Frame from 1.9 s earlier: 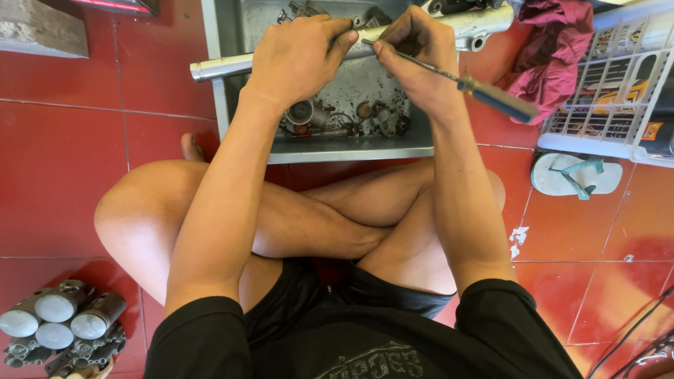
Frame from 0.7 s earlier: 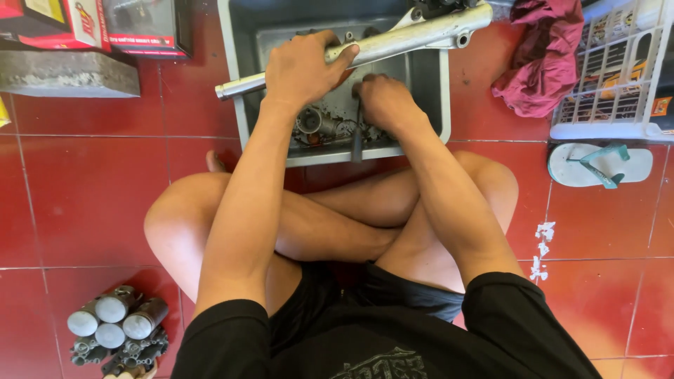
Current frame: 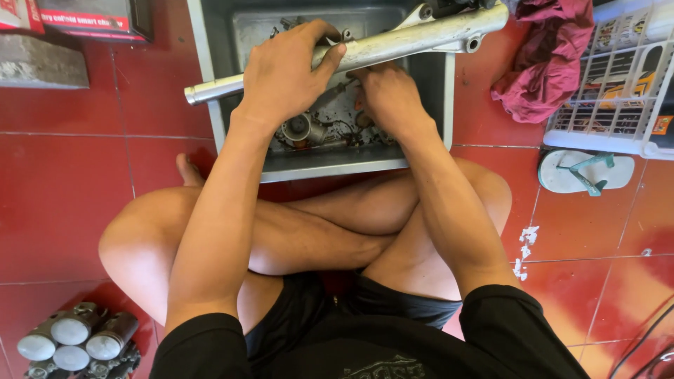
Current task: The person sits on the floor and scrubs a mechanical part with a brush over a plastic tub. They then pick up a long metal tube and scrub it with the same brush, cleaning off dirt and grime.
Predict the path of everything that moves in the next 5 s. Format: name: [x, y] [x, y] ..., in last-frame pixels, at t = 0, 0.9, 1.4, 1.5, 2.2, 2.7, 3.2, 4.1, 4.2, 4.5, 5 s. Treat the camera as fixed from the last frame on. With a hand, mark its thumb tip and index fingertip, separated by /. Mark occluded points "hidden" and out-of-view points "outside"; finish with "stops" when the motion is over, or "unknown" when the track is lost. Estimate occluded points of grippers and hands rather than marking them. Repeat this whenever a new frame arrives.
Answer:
orange-handled brush: [361, 97] [361, 108] [451, 82] [412, 72] [401, 63] [527, 38] [531, 30] [492, 44] [439, 61] [386, 65] [401, 72]
left hand: [337, 49]/[330, 39] [344, 50]/[346, 45] [325, 35]/[306, 58] [324, 33]/[305, 56] [325, 33]/[307, 54] [328, 34]/[308, 52] [327, 37]/[306, 52] [338, 41]/[313, 45] [338, 39]/[317, 42] [333, 40]/[321, 43] [342, 42]/[323, 50]
right hand: [369, 88]/[357, 69] [357, 110]/[355, 97] [452, 80]/[490, 83] [392, 72]/[441, 47] [384, 60]/[425, 28] [517, 23]/[550, 17] [545, 15]/[583, 5] [478, 36]/[485, 23] [423, 65]/[424, 43] [355, 83]/[362, 69] [378, 85]/[377, 96]

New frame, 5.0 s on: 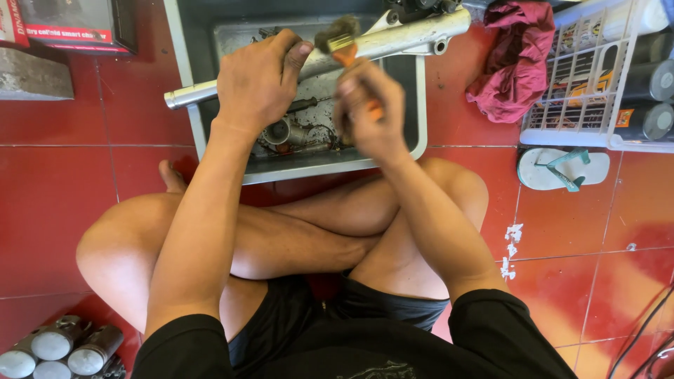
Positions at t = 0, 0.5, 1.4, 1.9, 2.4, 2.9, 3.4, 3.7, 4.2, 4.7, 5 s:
orange-handled brush: [352, 65] [419, 46] [335, 103] [365, 68] [433, 57] [428, 51] [384, 47] [365, 74] [329, 101] [377, 78] [320, 100]
left hand: [308, 43]/[293, 52] [313, 48]/[293, 56] [309, 45]/[298, 54] [313, 50]/[294, 57] [329, 79]/[298, 46] [326, 77]/[322, 29] [316, 49]/[309, 45] [311, 46]/[307, 43] [278, 26]/[292, 7] [253, 35]/[243, 40] [257, 40]/[243, 71]
right hand: [342, 83]/[342, 94] [392, 52]/[389, 59] [323, 118]/[326, 130] [335, 85]/[343, 98] [398, 51]/[403, 72] [400, 47]/[406, 66] [388, 39]/[376, 47] [357, 80]/[366, 98] [317, 103]/[324, 111] [375, 65]/[372, 71] [305, 91]/[307, 80]

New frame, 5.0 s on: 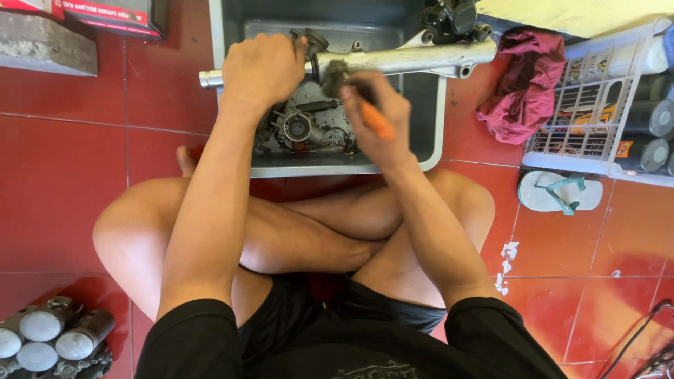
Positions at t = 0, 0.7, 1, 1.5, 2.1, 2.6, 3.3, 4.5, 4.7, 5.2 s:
silver motorcycle fork tube with brake caliper: [354, 63] [354, 64] [356, 65] [364, 64] [366, 62] [363, 60] [359, 60] [368, 72] [366, 71] [355, 67]
orange-handled brush: [358, 99] [403, 87] [410, 80] [497, 60] [496, 60] [436, 57] [345, 96] [478, 74] [405, 93] [487, 58]
left hand: [297, 41]/[278, 69] [300, 41]/[280, 71] [300, 41]/[280, 72] [305, 40]/[283, 71] [304, 39]/[282, 72] [304, 35]/[281, 71] [297, 34]/[283, 57] [302, 68]/[299, 94] [304, 65]/[298, 94] [298, 48]/[284, 65]
right hand: [344, 90]/[349, 79] [383, 75]/[393, 59] [383, 72]/[394, 59] [467, 47]/[485, 38] [469, 51]/[484, 43] [410, 57]/[422, 43] [330, 94]/[331, 83] [455, 73]/[465, 80] [385, 93]/[394, 84] [466, 52]/[469, 46]

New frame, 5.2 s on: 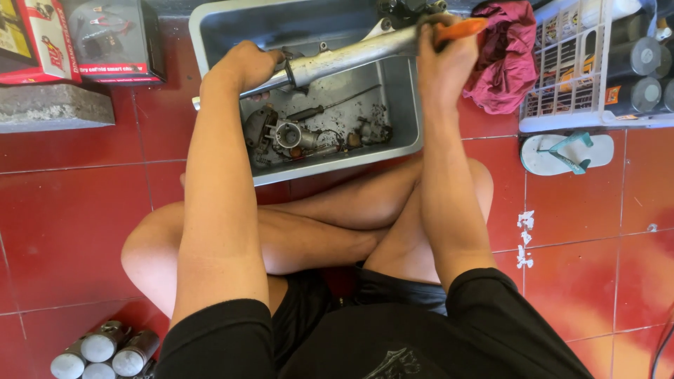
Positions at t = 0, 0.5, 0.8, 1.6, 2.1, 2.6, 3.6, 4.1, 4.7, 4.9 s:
orange-handled brush: [448, 32] [337, 76] [476, 23] [479, 19] [471, 16] [467, 16] [325, 83] [443, 29] [325, 78] [370, 52]
left hand: [274, 55]/[266, 74] [271, 50]/[257, 60] [272, 48]/[256, 55] [273, 43]/[261, 51] [274, 46]/[262, 55] [275, 46]/[262, 54] [277, 47]/[264, 56] [277, 46]/[265, 56] [261, 33]/[254, 48] [263, 38]/[257, 52]
right hand: [427, 31]/[428, 23] [322, 73]/[323, 64] [453, 26]/[467, 20] [465, 15]/[481, 23] [452, 14]/[460, 21] [452, 10]/[465, 19] [318, 80]/[316, 60] [430, 32]/[426, 25] [313, 80]/[307, 64] [355, 57]/[353, 46]

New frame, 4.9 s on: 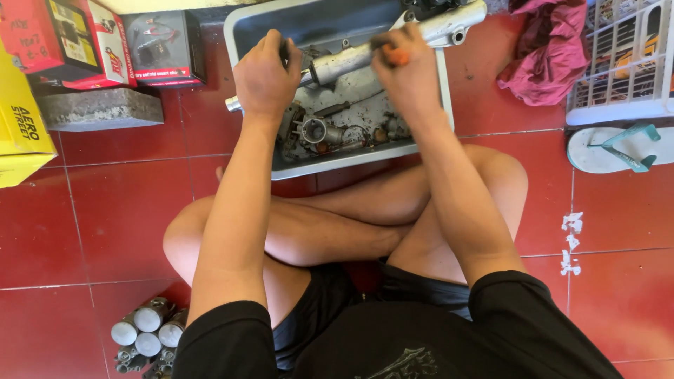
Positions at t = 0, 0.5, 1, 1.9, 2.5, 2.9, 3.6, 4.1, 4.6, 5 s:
orange-handled brush: [392, 52] [412, 43] [409, 45] [453, 36] [358, 75] [487, 22] [380, 63] [353, 56] [375, 50] outside
left hand: [286, 42]/[280, 57] [297, 56]/[292, 59] [296, 54]/[289, 76] [304, 57]/[298, 88] [302, 55]/[300, 77] [298, 47]/[294, 47] [285, 43]/[278, 58] [291, 49]/[288, 68] [315, 67]/[313, 48] [338, 74]/[318, 49]
right hand: [377, 57]/[374, 46] [403, 47]/[402, 35] [396, 49]/[390, 41] [434, 36]/[432, 28] [347, 75]/[345, 63] [473, 25]/[485, 26] [367, 65]/[374, 46] [339, 67]/[339, 58] [358, 53]/[364, 41] [403, 23]/outside

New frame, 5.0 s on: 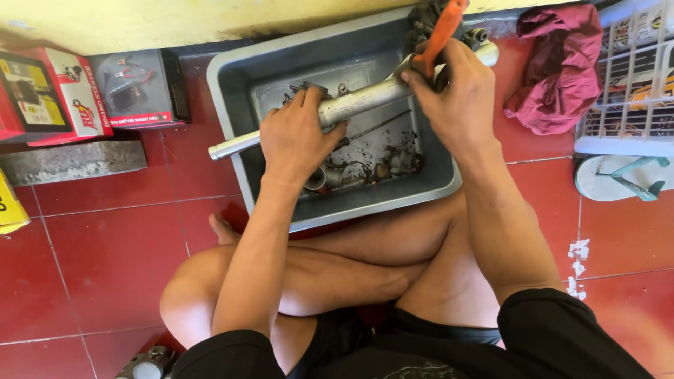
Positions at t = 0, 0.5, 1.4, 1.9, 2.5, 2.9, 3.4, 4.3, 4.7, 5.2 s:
orange-handled brush: [434, 44] [356, 114] [434, 47] [435, 44] [419, 50] [376, 76] [360, 114] [463, 48] [442, 42] [406, 48]
left hand: [339, 120]/[317, 98] [335, 134]/[316, 110] [348, 117]/[338, 78] [350, 115]/[337, 81] [350, 117]/[339, 82] [350, 119]/[339, 82] [338, 128]/[326, 103] [337, 121]/[323, 101] [338, 121]/[324, 101] [340, 125]/[326, 103]
right hand: [408, 76]/[423, 50] [344, 121]/[350, 108] [421, 75]/[434, 59] [422, 73]/[433, 58] [408, 75]/[421, 67] [366, 96]/[375, 80] [350, 114]/[353, 103] [450, 69]/[462, 58] [437, 67]/[448, 57] [399, 78]/[411, 71]

